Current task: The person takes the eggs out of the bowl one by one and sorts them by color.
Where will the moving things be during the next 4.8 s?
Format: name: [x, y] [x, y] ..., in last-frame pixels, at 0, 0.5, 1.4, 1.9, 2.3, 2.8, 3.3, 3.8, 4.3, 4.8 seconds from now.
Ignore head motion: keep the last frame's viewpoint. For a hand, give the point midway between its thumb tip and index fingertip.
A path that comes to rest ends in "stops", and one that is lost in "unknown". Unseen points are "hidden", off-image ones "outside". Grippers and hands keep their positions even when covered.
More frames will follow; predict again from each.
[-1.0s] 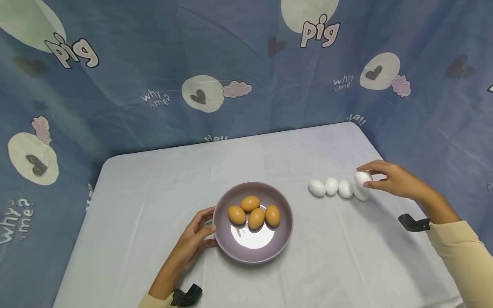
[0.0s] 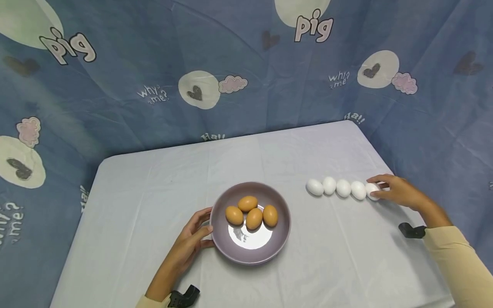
brown egg: [234, 215] [234, 215] [234, 215] [234, 215] [234, 215] [234, 215] [232, 217] [231, 219] [245, 208] [299, 192]
right hand: [359, 187] [360, 186] [345, 174] [291, 176] [240, 195] [223, 215] [226, 225] [219, 226] [235, 213] [286, 196]

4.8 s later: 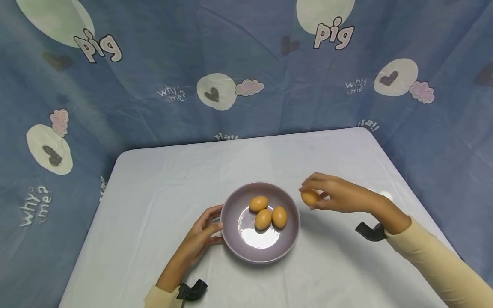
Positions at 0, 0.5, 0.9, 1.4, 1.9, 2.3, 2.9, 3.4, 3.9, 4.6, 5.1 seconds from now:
brown egg: [310, 198] [337, 213] [336, 216] stops
brown egg: [259, 204] [259, 204] [259, 204] [259, 204] [259, 204] [259, 204] [259, 204] [256, 205] [252, 207] [243, 216] [245, 214]
right hand: [298, 201] [324, 213] [324, 216] [325, 217] [327, 214] [312, 197] [259, 193] [246, 200] [241, 211] [232, 221] [235, 216]

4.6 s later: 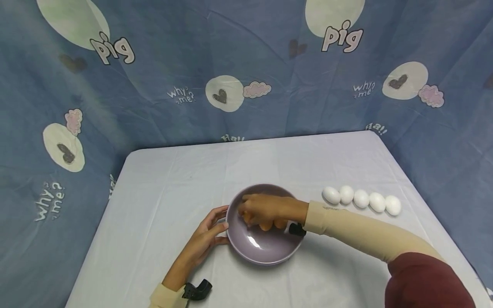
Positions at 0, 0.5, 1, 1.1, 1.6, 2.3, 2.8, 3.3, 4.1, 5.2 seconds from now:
brown egg: [249, 216] [251, 214] [270, 203] [279, 199] [335, 195] [367, 214] [366, 220] stops
right hand: [238, 221] [241, 217] [261, 206] [269, 203] [322, 199] [353, 216] [352, 222] [351, 223] [310, 200] [251, 212]

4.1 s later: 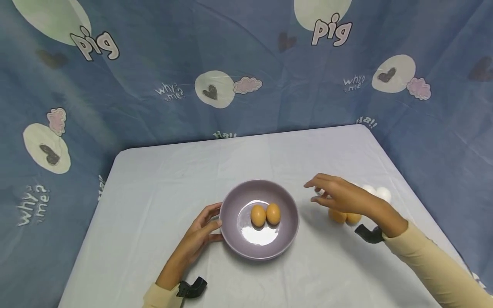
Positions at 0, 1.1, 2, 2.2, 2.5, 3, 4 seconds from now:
brown egg: [258, 216] [258, 216] [257, 218] [258, 218] [259, 213] [290, 194] [376, 211]
right hand: [302, 195] [244, 209] [247, 221] [248, 221] [251, 214] [281, 196] [363, 209]

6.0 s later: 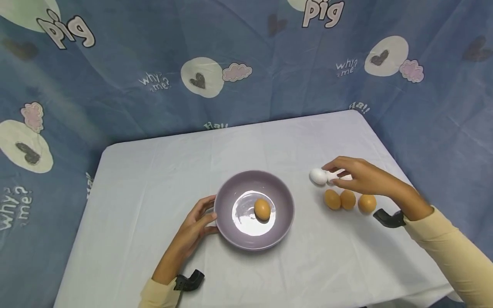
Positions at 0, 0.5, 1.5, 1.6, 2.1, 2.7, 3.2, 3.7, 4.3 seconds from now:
brown egg: [262, 210] [262, 210] [257, 213] [257, 213] [258, 213] [264, 206] [339, 183] [390, 197] [389, 203]
right hand: [319, 178] [261, 185] [247, 210] [247, 212] [252, 217] [256, 210] [320, 187] [371, 197] [369, 202]

